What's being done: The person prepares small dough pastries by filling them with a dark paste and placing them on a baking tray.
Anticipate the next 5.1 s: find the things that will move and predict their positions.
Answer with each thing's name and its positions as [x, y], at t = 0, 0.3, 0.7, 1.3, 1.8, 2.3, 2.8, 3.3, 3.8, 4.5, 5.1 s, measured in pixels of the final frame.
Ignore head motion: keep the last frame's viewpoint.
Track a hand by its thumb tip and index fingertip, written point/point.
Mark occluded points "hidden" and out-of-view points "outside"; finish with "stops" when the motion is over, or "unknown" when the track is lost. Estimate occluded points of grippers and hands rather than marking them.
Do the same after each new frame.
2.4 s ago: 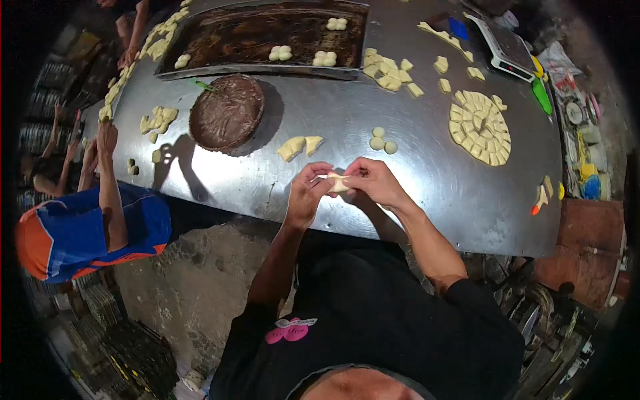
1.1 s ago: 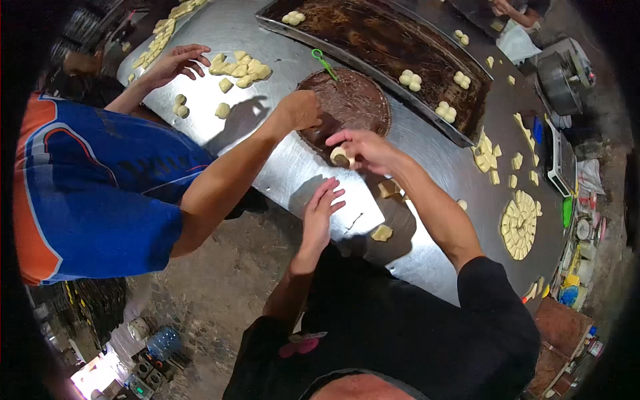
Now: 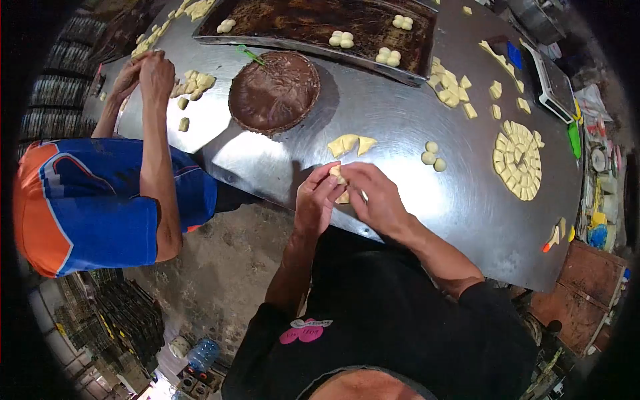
pale dough piece: [338, 175] [336, 184] [424, 194] hidden hidden hidden hidden hidden hidden hidden hidden
cluster of dough balls: [432, 156] [432, 156] [432, 156] [432, 156] [432, 156] [435, 155] [438, 173] [433, 183] [434, 190] [437, 178] [289, 20]
left hand: [331, 176]/[338, 164] [331, 178]/[340, 170] [409, 210]/[410, 194] [382, 212]/[382, 203] [396, 175]/[395, 166] [441, 150]/[450, 136] [438, 179]/[452, 149] [435, 182]/[451, 163] [432, 192]/[446, 160] [288, 213]/[289, 204] [229, 188]/[229, 180]
right hand: [350, 186]/[345, 173] [339, 177]/[340, 172] [429, 202]/[432, 201] [456, 210]/[457, 209] [457, 181]/[457, 181] [448, 150]/[456, 135] [442, 185]/[458, 158] [447, 183]/[456, 170] [436, 205]/[450, 175] [436, 175]/[432, 169] [280, 25]/[289, 16]

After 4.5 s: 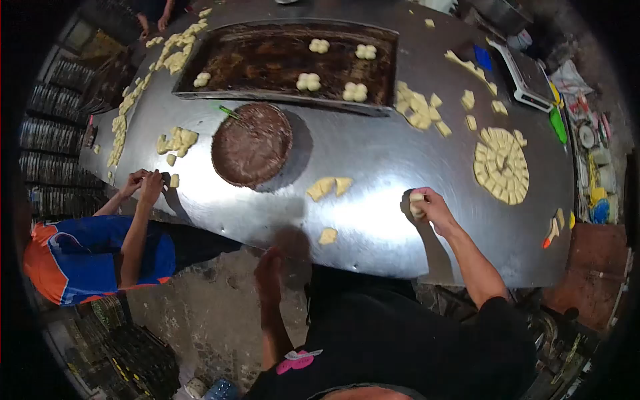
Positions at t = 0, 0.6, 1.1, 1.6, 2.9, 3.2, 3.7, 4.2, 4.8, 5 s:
cluster of dough balls: [417, 204] [258, 70] [260, 76] stops
pale dough wedge: [343, 185] [343, 185] [343, 185] [343, 185] [402, 217] [418, 240] [375, 237] [252, 167] [247, 178] [254, 200]
left hand: [277, 259]/[277, 250] [221, 240]/[221, 232] [288, 68]/[290, 67] [317, 66]/[311, 52] [392, 218]/[396, 212] [416, 239]/[417, 228] [366, 237]/[374, 229] [275, 232]/[273, 218] [244, 211]/[250, 202] [251, 208]/[254, 200]
right hand: [414, 203]/[411, 197] [249, 76]/[257, 65] [316, 72]/[319, 67] [342, 72]/[342, 64] [406, 241]/[409, 224] [424, 247]/[427, 232] [383, 241]/[380, 233] [259, 168]/[245, 153] [249, 177]/[238, 174] [258, 198]/[244, 191]

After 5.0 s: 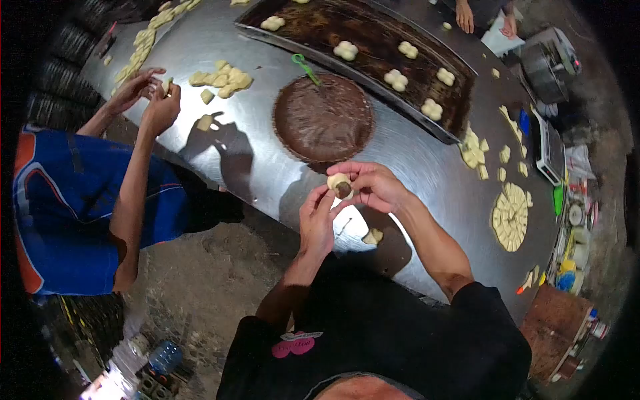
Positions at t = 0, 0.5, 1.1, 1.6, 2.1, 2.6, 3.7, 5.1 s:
pale dough wedge: [340, 186] [404, 244] [391, 236] [437, 242] hidden hidden [442, 206] [442, 206]
large pale dough piece: [378, 189] [378, 189] [378, 189] [378, 189] [375, 194] [362, 239] [397, 230] [397, 211]
left hand: [329, 193]/[333, 184] [401, 241]/[400, 233] [389, 234]/[396, 226] [393, 203]/[393, 188] [379, 190]/[380, 181] [360, 240]/[357, 225] [375, 222]/[376, 213] [395, 239]/[388, 216]
right hand: [351, 187]/[330, 172] [421, 255]/[425, 237] [409, 244]/[411, 238] [437, 251]/[440, 247] [444, 240]/[446, 238] [434, 237]/[433, 235] [419, 235]/[415, 230] [402, 216]/[403, 195]

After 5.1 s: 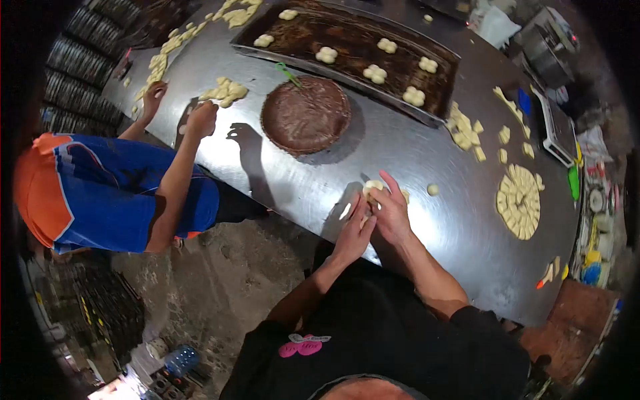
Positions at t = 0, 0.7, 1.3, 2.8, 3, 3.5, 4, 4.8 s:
large pale dough piece: [373, 189] [310, 144] [347, 188] [432, 243] [430, 237] [439, 229] [447, 221] [441, 197]
small dough piece: [404, 196] [404, 196] [404, 196] [404, 196] [404, 196] [404, 196] [395, 233] [416, 229]
left hand: [372, 216]/[364, 194] [280, 197]/[285, 191] [328, 191]/[331, 187] [396, 210]/[397, 196] [404, 194]/[403, 184] [377, 231]/[377, 217] [396, 237]/[400, 231] [408, 224]/[415, 219]
right hand: [374, 191]/[377, 173] [314, 141]/[302, 137] [362, 186]/[350, 172] [432, 262]/[434, 256] [431, 241]/[432, 239] [438, 253]/[438, 251] [447, 222]/[458, 211] [430, 230]/[425, 218]

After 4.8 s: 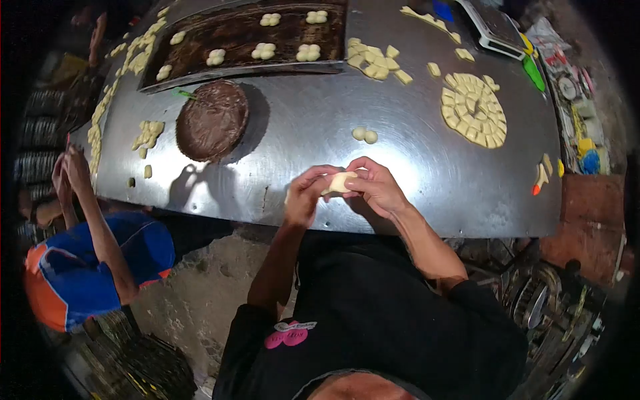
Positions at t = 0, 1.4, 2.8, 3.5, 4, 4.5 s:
small dough piece: [341, 182] [228, 161] [253, 170] [342, 176] [401, 182] [384, 154]
flat dough scrap: [292, 195] [292, 195] [292, 195] [292, 195] [294, 197] [328, 183]
left hand: [325, 180]/[333, 171] [220, 176]/[224, 165] [239, 172]/[249, 161] [340, 182]/[346, 166] [292, 198]/[286, 192] [327, 196]/[328, 189]
right hand: [348, 178]/[341, 167] [221, 160]/[208, 158] [246, 165]/[248, 160] [355, 180]/[356, 176] [406, 187]/[403, 184] [405, 182]/[404, 182]

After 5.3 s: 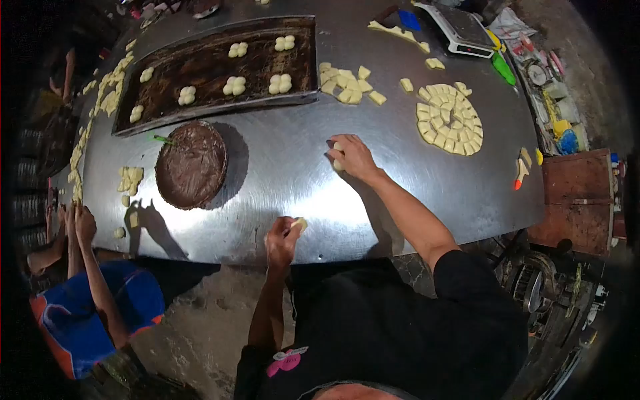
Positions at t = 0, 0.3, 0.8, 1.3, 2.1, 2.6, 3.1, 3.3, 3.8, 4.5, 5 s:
flat dough scrap: [299, 225] [287, 208] [270, 182] stops
rectangular dough piece: [377, 97] [376, 96] [351, 184] [356, 211] [255, 195] [209, 187] [263, 206] [293, 200] [303, 219] [295, 212] [340, 211]
left hand: [298, 225]/[296, 223] [288, 193]/[274, 175] [336, 206]/[326, 188] [348, 210]/[349, 199] [244, 244]/[237, 231] [215, 233]/[218, 222] [244, 220]/[242, 214] [283, 214]/[279, 203] [296, 223]/[299, 215] [291, 217]/[294, 200] [342, 219]/[346, 202]
right hand: [333, 151]/[335, 142] [380, 94]/[386, 89] [357, 181]/[353, 172] [367, 209]/[366, 203] [202, 180]/[188, 179] [206, 190]/[197, 192] [263, 190]/[255, 191] [302, 208]/[292, 182] [304, 218]/[300, 213] [304, 218]/[302, 212] [354, 225]/[356, 220]

